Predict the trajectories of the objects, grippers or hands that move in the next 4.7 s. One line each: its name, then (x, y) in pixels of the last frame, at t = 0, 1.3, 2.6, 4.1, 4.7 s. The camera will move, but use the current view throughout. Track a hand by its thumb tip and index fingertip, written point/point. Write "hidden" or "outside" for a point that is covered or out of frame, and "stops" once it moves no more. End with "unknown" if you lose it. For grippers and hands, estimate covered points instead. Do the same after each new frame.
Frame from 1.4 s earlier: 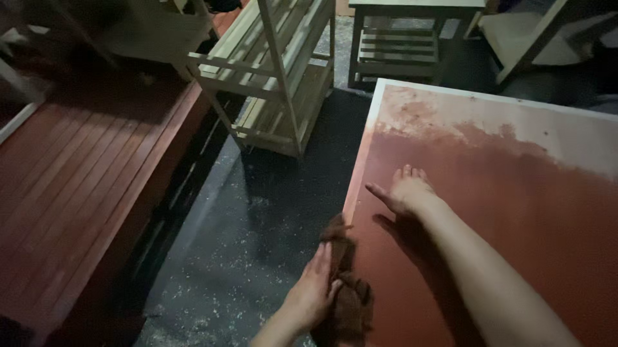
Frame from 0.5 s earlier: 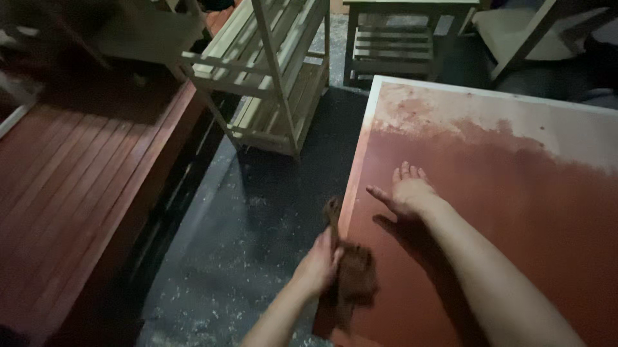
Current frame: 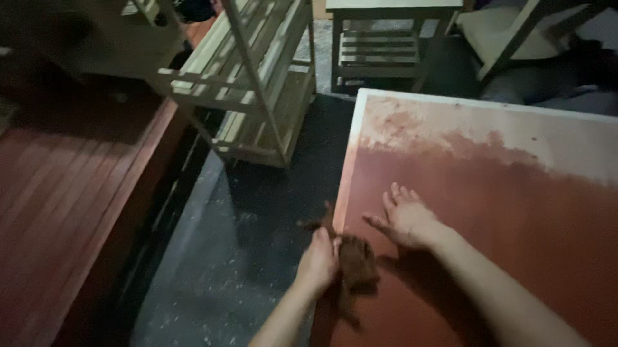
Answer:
brown staining rag: (351, 260) (350, 274) (328, 321) (374, 204) (379, 202)
left hand: (337, 239)/(325, 234) (336, 251)/(322, 246) (321, 305)/(309, 284) (354, 179)/(363, 179) (372, 184)/(366, 171)
right hand: (365, 216)/(386, 189) (362, 215)/(384, 189) (356, 205)/(378, 180) (376, 180)/(410, 161) (395, 181)/(405, 170)

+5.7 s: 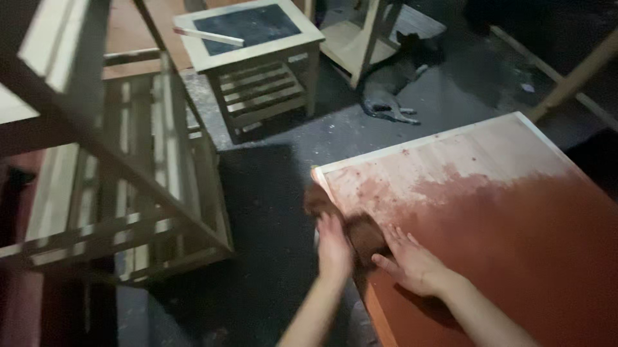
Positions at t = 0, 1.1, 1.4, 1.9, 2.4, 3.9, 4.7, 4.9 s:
brown staining rag: (351, 229) (340, 201) (372, 262) (352, 236) (333, 194) (354, 238) (344, 217) (362, 247)
left hand: (337, 228)/(332, 209) (335, 178)/(307, 162) (362, 249)/(334, 225) (340, 208)/(316, 193) (326, 173)/(308, 155) (350, 219)/(331, 199) (344, 207)/(323, 189) (359, 242)/(340, 220)
right hand: (376, 259)/(388, 225) (379, 272)/(396, 240) (387, 238)/(393, 233) (358, 210)/(357, 192) (361, 218)/(361, 198) (363, 217)/(362, 192) (358, 213)/(364, 187) (357, 208)/(364, 182)

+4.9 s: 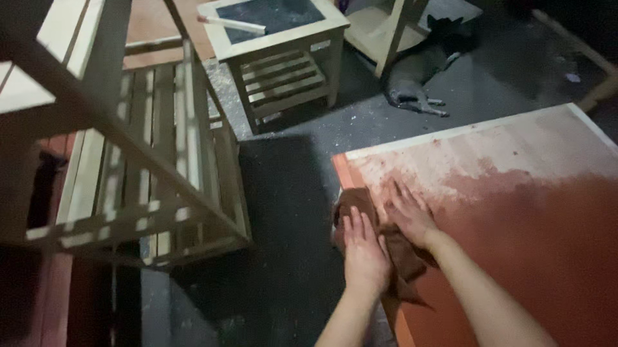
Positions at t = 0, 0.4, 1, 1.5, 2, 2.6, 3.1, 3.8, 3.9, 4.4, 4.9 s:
brown staining rag: (384, 243) (395, 278) (365, 200) (367, 199) (401, 273) outside outside outside outside (421, 250) (419, 227)
left hand: (382, 237)/(362, 214) (391, 265)/(369, 241) (358, 164)/(340, 147) (372, 186)/(348, 166) (399, 257)/(376, 232) outside/(405, 339) outside (344, 315)/(349, 304) (342, 308)/(348, 298) (308, 275)/(313, 271) (313, 258)/(316, 255)
right hand: (381, 202)/(389, 175) (385, 197)/(386, 172) (397, 211)/(394, 186) (381, 200)/(372, 171) (425, 236)/(431, 189) (488, 326)/(487, 274) outside outside outside (391, 251)/(384, 228) (374, 236)/(386, 206)

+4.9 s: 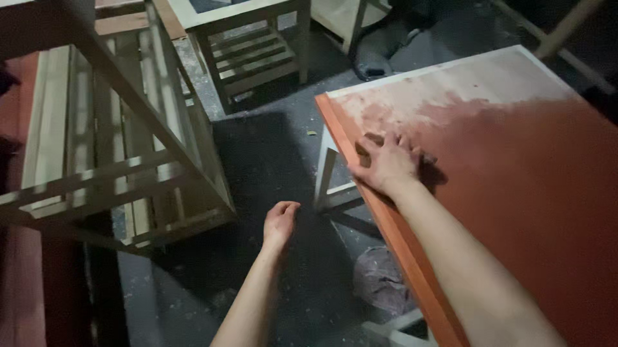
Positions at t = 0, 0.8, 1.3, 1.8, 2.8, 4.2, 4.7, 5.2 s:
brown staining rag: (391, 156) (471, 330) (457, 294) (391, 182) (400, 198) (407, 306) (431, 322) (422, 326)
left hand: (297, 199)/(300, 199) (376, 274)/(374, 272) (351, 264)/(354, 260) (298, 214)/(304, 212) (316, 222)/(311, 212) (402, 297)/(380, 281) (440, 327)/(409, 302) (427, 332)/(400, 307)
right hand: (352, 169)/(361, 142) (433, 330)/(432, 303) (413, 288)/(420, 272) (353, 180)/(359, 171) (360, 215)/(368, 192) (517, 306)/(545, 264) (481, 320)/(507, 272) (460, 307)/(483, 261)

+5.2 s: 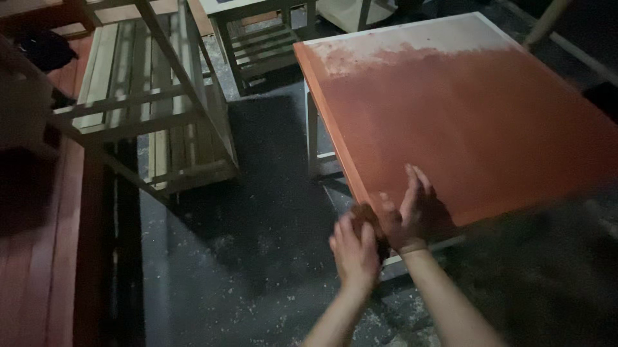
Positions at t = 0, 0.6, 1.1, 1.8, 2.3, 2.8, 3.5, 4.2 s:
brown staining rag: (366, 227) (347, 185) (330, 137) (301, 89) (311, 63) (349, 100) (327, 97) (353, 122)
left hand: (367, 228)/(351, 215) (345, 174)/(334, 171) (333, 127)/(322, 129) (307, 81)/(297, 82) (306, 51)/(308, 50) (298, 87)/(295, 88) (305, 93)/(297, 93) (309, 98)/(294, 96)
right hand: (387, 196)/(412, 167) (382, 209)/(397, 178) (361, 161)/(379, 143) (328, 102)/(335, 87) (319, 83)/(338, 72) (344, 118)/(352, 96) (317, 116)/(322, 87) (334, 135)/(337, 123)

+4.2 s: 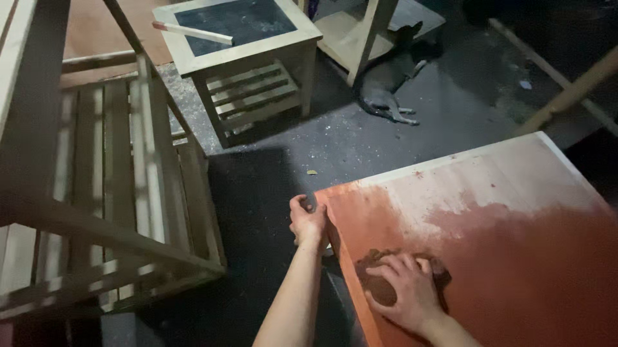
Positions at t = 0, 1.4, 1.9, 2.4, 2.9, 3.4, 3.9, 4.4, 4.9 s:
brown staining rag: (391, 275) (365, 222) (361, 212) (349, 191) (376, 250) (348, 192) (345, 191) (358, 231) (334, 177)
left hand: (323, 207)/(302, 199) (331, 212)/(317, 202) (331, 210)/(316, 199) (328, 206)/(314, 196) (316, 198)/(309, 197) (311, 199)/(303, 199) stops
right hand: (368, 295)/(368, 268) (336, 226)/(353, 215) (332, 220)/(345, 203) (320, 194)/(337, 182) (343, 264)/(358, 239) (320, 197)/(336, 181) (321, 204)/(338, 176) (345, 255)/(337, 221) (319, 187)/(323, 171)

